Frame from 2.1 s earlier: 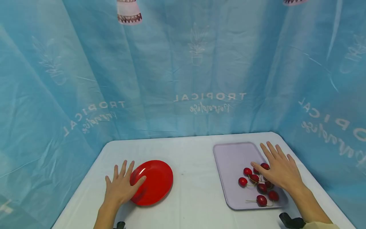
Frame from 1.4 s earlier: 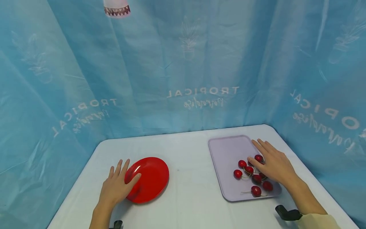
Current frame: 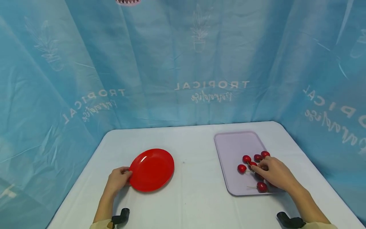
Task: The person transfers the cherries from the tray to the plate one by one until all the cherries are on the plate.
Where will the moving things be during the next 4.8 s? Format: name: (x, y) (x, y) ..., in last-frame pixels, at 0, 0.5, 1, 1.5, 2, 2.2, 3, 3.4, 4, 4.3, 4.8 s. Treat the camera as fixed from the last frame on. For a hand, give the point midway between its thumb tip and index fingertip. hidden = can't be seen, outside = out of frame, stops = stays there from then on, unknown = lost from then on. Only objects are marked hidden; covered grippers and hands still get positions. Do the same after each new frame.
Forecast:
pair of red cherries: (244, 164) (244, 164) (242, 164) (243, 165) (240, 160) (238, 159) (227, 158) (222, 159) (215, 160) (210, 161) (201, 161)
right hand: (255, 171) (255, 169) (253, 167) (254, 165) (250, 160) (247, 158) (235, 156) (230, 157) (222, 157) (218, 158) (207, 158)

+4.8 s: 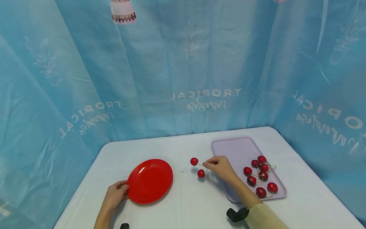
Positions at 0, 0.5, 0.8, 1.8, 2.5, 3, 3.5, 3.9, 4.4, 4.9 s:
pair of red cherries: (198, 167) (190, 169) (184, 170) (167, 171) (159, 174) (154, 179) (152, 185) stops
right hand: (204, 165) (196, 165) (191, 165) (173, 166) (165, 169) (160, 173) (158, 179) (158, 180) (160, 178) (168, 174)

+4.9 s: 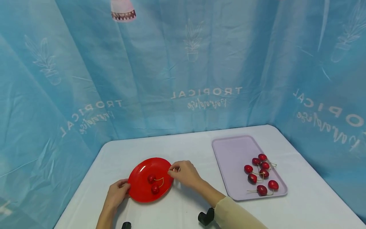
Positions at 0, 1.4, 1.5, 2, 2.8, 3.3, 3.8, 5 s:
right hand: (169, 173) (204, 167) (208, 166) (223, 159) (238, 160) (244, 162) (252, 164) (259, 178)

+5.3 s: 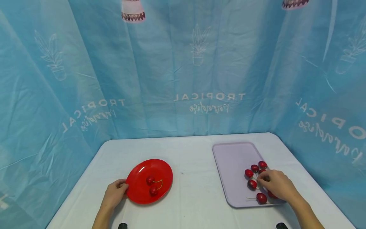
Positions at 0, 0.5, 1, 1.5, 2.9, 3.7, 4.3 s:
pair of red cherries, one darker: (251, 179) (246, 177) (236, 171) (225, 169) (194, 170) (175, 170) (165, 172)
right hand: (258, 183) (253, 179) (244, 172) (232, 171) (200, 171) (181, 170) (171, 173)

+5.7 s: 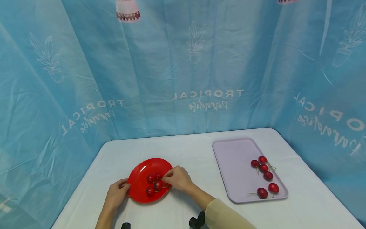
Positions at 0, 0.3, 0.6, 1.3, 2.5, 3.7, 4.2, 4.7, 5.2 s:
right hand: (164, 180) (167, 178) (176, 176) (193, 173) (236, 161) (274, 163) (275, 166) (274, 170) (275, 164)

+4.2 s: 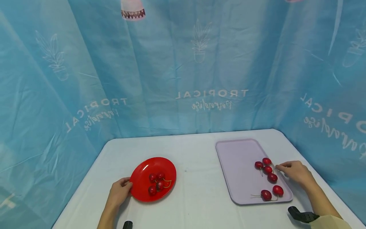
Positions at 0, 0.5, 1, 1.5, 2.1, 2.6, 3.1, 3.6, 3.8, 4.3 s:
pair of red cherries: (268, 166) (267, 167) (269, 163) (263, 159) (243, 158) (228, 161) (213, 163) (201, 163) (196, 163) (185, 161)
right hand: (280, 168) (279, 172) (280, 166) (275, 161) (252, 160) (236, 163) (221, 164) (209, 164) (204, 164) (193, 161)

